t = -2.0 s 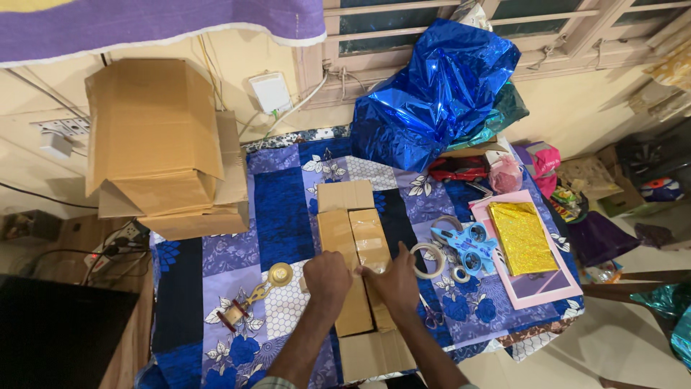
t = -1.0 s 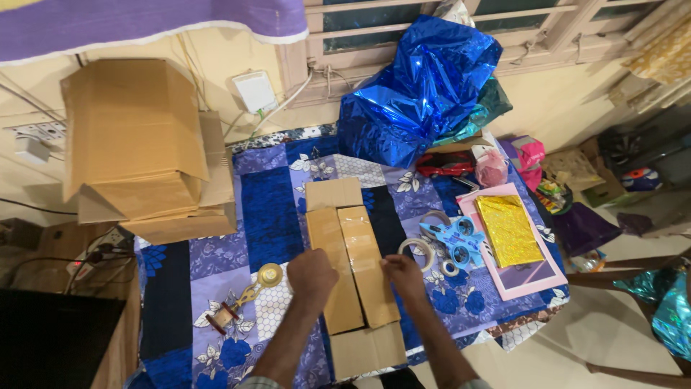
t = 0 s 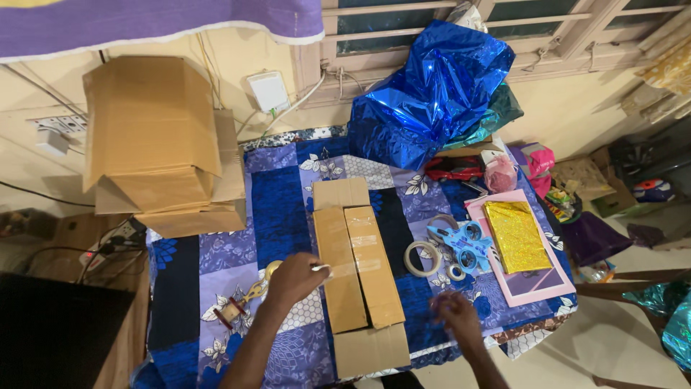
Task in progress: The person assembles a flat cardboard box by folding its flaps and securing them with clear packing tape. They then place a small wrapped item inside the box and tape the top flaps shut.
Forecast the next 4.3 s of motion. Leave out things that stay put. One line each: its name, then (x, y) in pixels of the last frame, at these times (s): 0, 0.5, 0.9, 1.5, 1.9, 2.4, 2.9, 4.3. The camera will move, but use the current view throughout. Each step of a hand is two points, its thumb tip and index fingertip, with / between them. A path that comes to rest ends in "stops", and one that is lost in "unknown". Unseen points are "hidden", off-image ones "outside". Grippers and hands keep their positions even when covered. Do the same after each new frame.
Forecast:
clear tape roll: (317, 269) (320, 264) (326, 263) (323, 265) (320, 267) (320, 267) (312, 269) (300, 282)
small purple-handled scissors: (439, 308) (403, 291) (353, 296) (346, 292) (342, 305) (340, 295) (342, 308) (420, 304)
left hand: (327, 271)/(320, 268) (328, 269)/(322, 266) (334, 264)/(325, 260) (333, 266)/(323, 263) (330, 266)/(320, 263) (330, 266)/(320, 263) (324, 269)/(315, 264) (314, 278)/(305, 280)
right hand: (435, 303)/(436, 294) (402, 296)/(399, 287) (360, 286)/(346, 311) (347, 284)/(342, 298) (343, 299)/(336, 315) (340, 291)/(338, 300) (339, 308)/(343, 311) (332, 302)/(343, 262)

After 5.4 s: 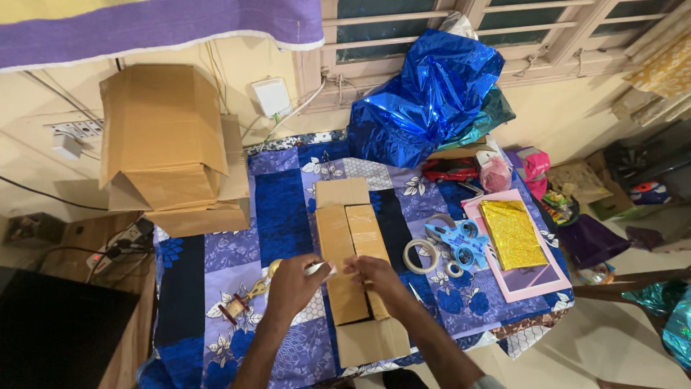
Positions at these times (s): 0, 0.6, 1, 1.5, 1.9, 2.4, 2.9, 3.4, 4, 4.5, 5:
clear tape roll: (317, 269) (340, 273) (328, 285) (327, 297) (328, 295) (319, 308) (316, 307) (318, 306) (337, 301) (330, 297) (328, 298)
left hand: (331, 265)/(323, 265) (338, 278)/(341, 275) (347, 285)/(328, 287) (352, 297)/(332, 294) (352, 295)/(339, 291) (355, 296)/(347, 291) (359, 298)/(345, 291) (356, 294)/(347, 291) (345, 304)/(339, 305) (340, 301)/(333, 299) (340, 299)/(332, 299)
right hand: (358, 260)/(347, 265) (360, 267)/(359, 271) (391, 270)/(388, 272) (390, 285)/(390, 287) (388, 288)/(392, 289) (384, 292)/(397, 288) (365, 294)/(384, 279) (391, 283)/(394, 268) (355, 326)/(361, 291) (353, 336)/(353, 297) (420, 312)/(422, 306)

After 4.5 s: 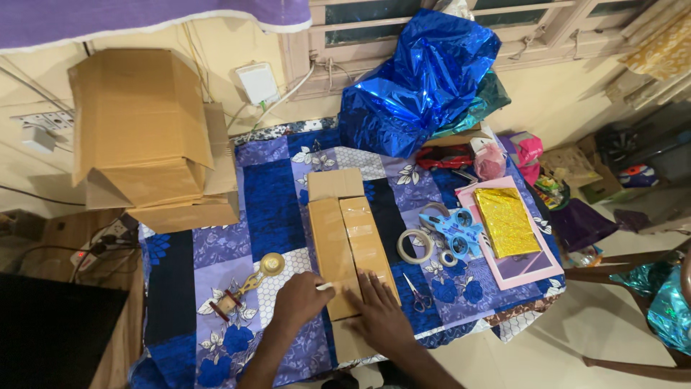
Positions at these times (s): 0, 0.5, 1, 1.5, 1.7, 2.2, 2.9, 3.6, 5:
clear tape roll: (323, 287) (321, 288) (316, 285) (317, 285) (318, 283) (317, 286) (283, 294) (286, 295) (308, 292)
small purple-handled scissors: (417, 294) (413, 291) (440, 287) (352, 317) (345, 311) (339, 310) (401, 306) (415, 278) (424, 282)
left hand: (333, 291)/(325, 289) (332, 289)/(325, 289) (327, 285)/(321, 286) (328, 286)/(322, 286) (328, 284)/(321, 284) (327, 286)/(323, 286) (294, 288)/(287, 304) (297, 289)/(292, 305) (313, 289)/(311, 297)
right hand: (346, 326)/(346, 286) (413, 299)/(415, 293) (434, 294)/(432, 288) (362, 312)/(351, 331) (350, 302)/(341, 328) (341, 310)/(335, 323) (398, 309)/(400, 301) (405, 275)/(406, 262) (361, 308)/(362, 281)

